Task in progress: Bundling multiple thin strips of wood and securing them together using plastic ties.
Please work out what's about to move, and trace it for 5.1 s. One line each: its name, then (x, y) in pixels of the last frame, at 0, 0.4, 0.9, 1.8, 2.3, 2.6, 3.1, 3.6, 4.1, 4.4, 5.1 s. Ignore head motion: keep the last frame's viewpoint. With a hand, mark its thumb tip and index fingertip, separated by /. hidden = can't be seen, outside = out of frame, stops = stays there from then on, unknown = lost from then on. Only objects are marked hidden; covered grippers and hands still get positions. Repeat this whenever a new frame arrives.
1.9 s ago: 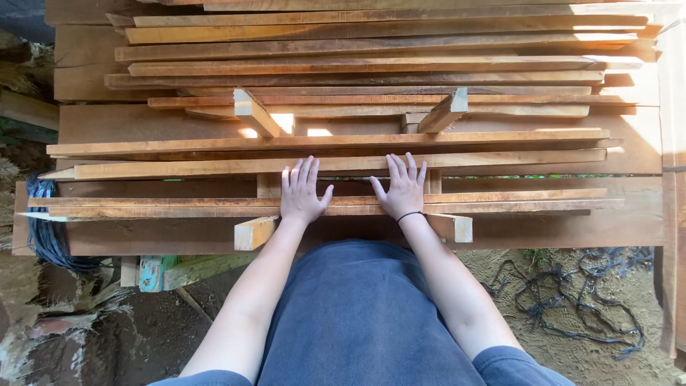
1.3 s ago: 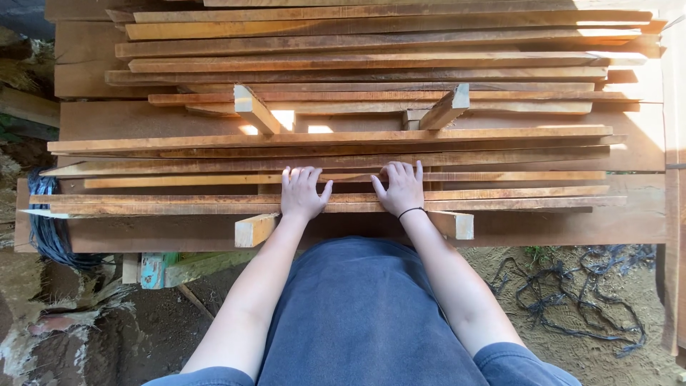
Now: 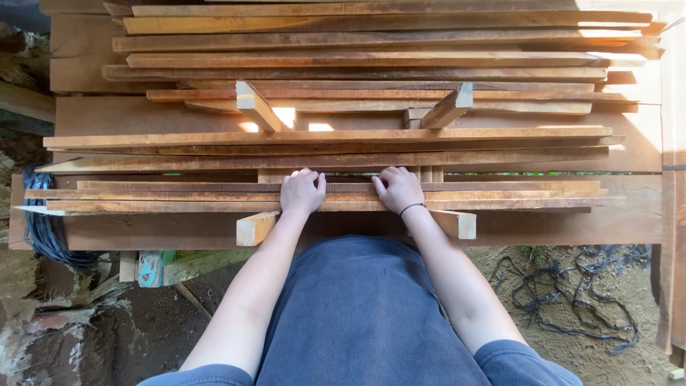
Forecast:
tapered golden wood strip: (325, 160) (325, 160) (332, 160) (326, 175) (326, 179) (327, 176) (327, 180) (327, 174) (321, 178) stops
left hand: (323, 176)/(317, 186) (323, 177)/(318, 183) (322, 175)/(318, 169) (325, 177)/(316, 166) (320, 181)/(314, 171) (325, 179)/(313, 170) (319, 172)/(311, 175) (319, 170)/(314, 170) (318, 170)/(313, 177) (318, 173)/(313, 179) (321, 175)/(316, 158)
right hand: (374, 179)/(382, 182) (367, 166)/(374, 147) (346, 154)/(359, 142) (355, 156)/(358, 120) (364, 181)/(378, 173) (363, 180)/(375, 172) (361, 176)/(379, 176) (364, 180)/(375, 166) (366, 174)/(375, 174) (367, 175)/(373, 169) (365, 177)/(381, 153)

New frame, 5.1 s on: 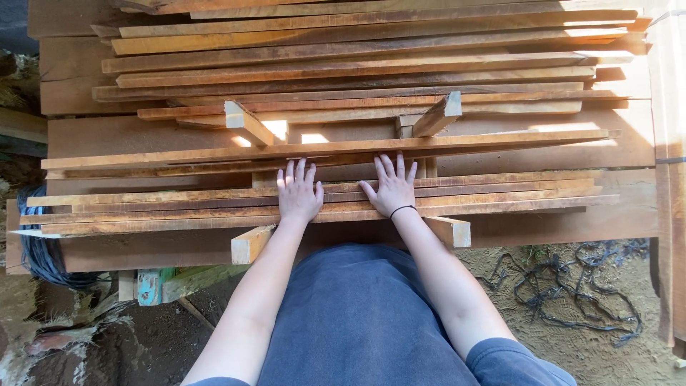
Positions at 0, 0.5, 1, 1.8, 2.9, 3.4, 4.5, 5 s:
broad orange wood strip: (326, 148) (326, 148) (325, 149) (325, 152) (329, 154) (331, 170) stops
long curved brown wood strip: (334, 160) (334, 169) (338, 177) (358, 181) (342, 199) (339, 197) (332, 209) (334, 208)
left hand: (318, 185)/(312, 167) (322, 187)/(311, 170) (324, 184)/(312, 172) (324, 181)/(312, 175) (324, 186)/(310, 173) (325, 189)/(321, 191) (327, 216)/(324, 203) (326, 188)/(320, 187)
right hand: (362, 185)/(377, 160) (362, 182)/(378, 159) (368, 174)/(384, 155) (361, 181)/(379, 175) (361, 199)/(372, 188) (359, 198)/(374, 185) (359, 217)/(364, 200) (362, 191)/(369, 178)

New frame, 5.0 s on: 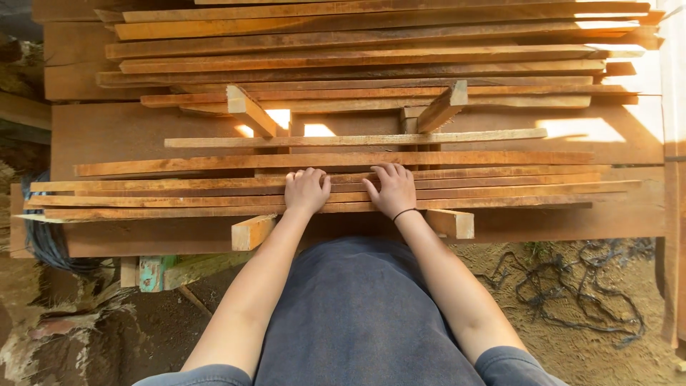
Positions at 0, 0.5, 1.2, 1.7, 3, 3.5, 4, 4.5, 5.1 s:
broad orange wood strip: (334, 160) (336, 162) (337, 169) (322, 180) (317, 181) stops
right hand: (365, 182)/(372, 170) (362, 171)/(378, 155) (360, 171)/(374, 163) (363, 184)/(373, 168) (364, 183)/(372, 179) (361, 186)/(369, 174) (361, 186)/(374, 169) (364, 189)/(369, 177) (364, 191)/(368, 181)

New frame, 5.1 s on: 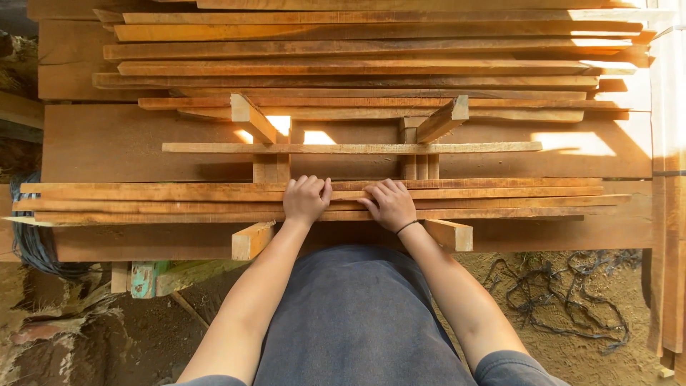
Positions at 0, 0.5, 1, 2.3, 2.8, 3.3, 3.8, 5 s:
pale pointed wood strip: (316, 216) (316, 216) (316, 216) (316, 216) (317, 213) (317, 174) (312, 179) (312, 179)
broad orange wood strip: (313, 189) (315, 186) (317, 190) (317, 190) (317, 193) (319, 152) (315, 157) (315, 157)
long curved brown wood strip: (326, 205) (326, 205) (326, 205) (326, 205) (327, 203) (328, 162) (323, 169) (323, 169)
short pale wood strip: (352, 148) (352, 148) (356, 166) (356, 187) (356, 182) (360, 141) (355, 146) (355, 146)
left hand: (328, 182)/(321, 192) (328, 181)/(320, 191) (320, 183)/(316, 158) (328, 179)/(322, 183) (312, 210)/(320, 226) (322, 148)/(316, 174) (325, 188)/(321, 169) (331, 208)/(313, 217)
right hand: (361, 198)/(365, 189) (359, 164)/(374, 147) (366, 156)/(375, 160) (368, 226)/(367, 177) (380, 217)/(367, 175) (382, 176)/(380, 133) (360, 199)/(374, 164) (362, 208)/(375, 215)

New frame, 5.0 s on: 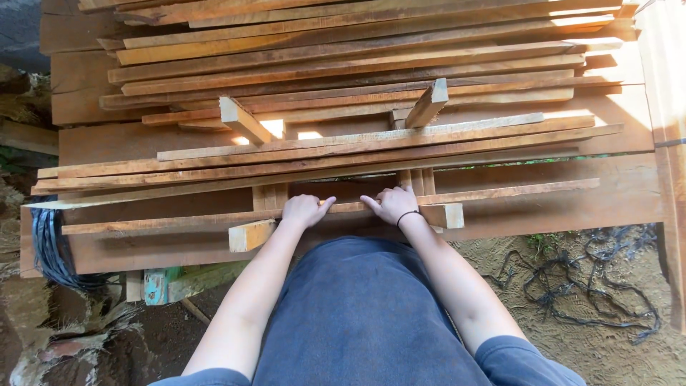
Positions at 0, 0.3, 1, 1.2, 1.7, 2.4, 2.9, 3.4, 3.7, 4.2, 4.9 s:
pale pointed wood strip: (319, 175) (319, 175) (319, 175) (319, 175) (303, 191) (304, 202) stops
long curved brown wood strip: (328, 163) (328, 163) (328, 163) (328, 163) (328, 163) (328, 163) (328, 163) (328, 163) (323, 162) (323, 169) (326, 181)
left hand: (332, 200)/(317, 212) (329, 208)/(313, 204) (332, 204)/(322, 211) (323, 193)/(320, 187) (329, 198)/(316, 179) (322, 192)/(312, 201) (322, 191)/(314, 203) (328, 188)/(319, 165) (332, 188)/(320, 164) (328, 190)/(315, 170) (325, 181)/(313, 178)
right hand: (363, 198)/(377, 205) (364, 208)/(378, 197) (361, 213)/(369, 201) (374, 188)/(382, 168) (370, 192)/(382, 175) (361, 201)/(373, 193) (358, 192)/(376, 200) (364, 187)/(377, 159) (373, 177)/(381, 147) (369, 177)/(380, 159) (369, 180)/(381, 168)

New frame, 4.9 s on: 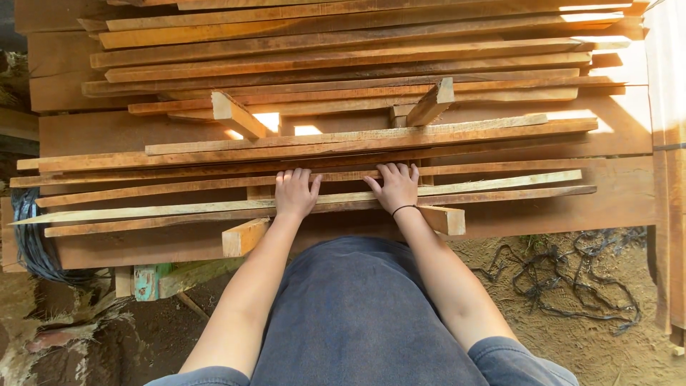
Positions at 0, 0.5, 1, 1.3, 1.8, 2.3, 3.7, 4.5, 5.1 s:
long curved brown wood strip: (322, 178) (320, 180) (322, 186) (322, 181) (314, 185) (314, 190) (318, 207) stops
left hand: (321, 178)/(309, 174) (322, 177)/(306, 178) (321, 191)/(311, 181) (317, 189)/(310, 177) (319, 184)/(311, 181) (321, 200)/(312, 181) (323, 220)/(325, 197) (315, 178)/(311, 188) (319, 182)/(309, 169)
right hand: (366, 179)/(378, 167) (360, 180)/(375, 170) (357, 186)/(369, 177) (351, 187)/(363, 174) (351, 186)/(363, 176) (357, 198)/(362, 178) (370, 212)/(361, 199) (357, 183)/(370, 194) (359, 186)/(372, 166)

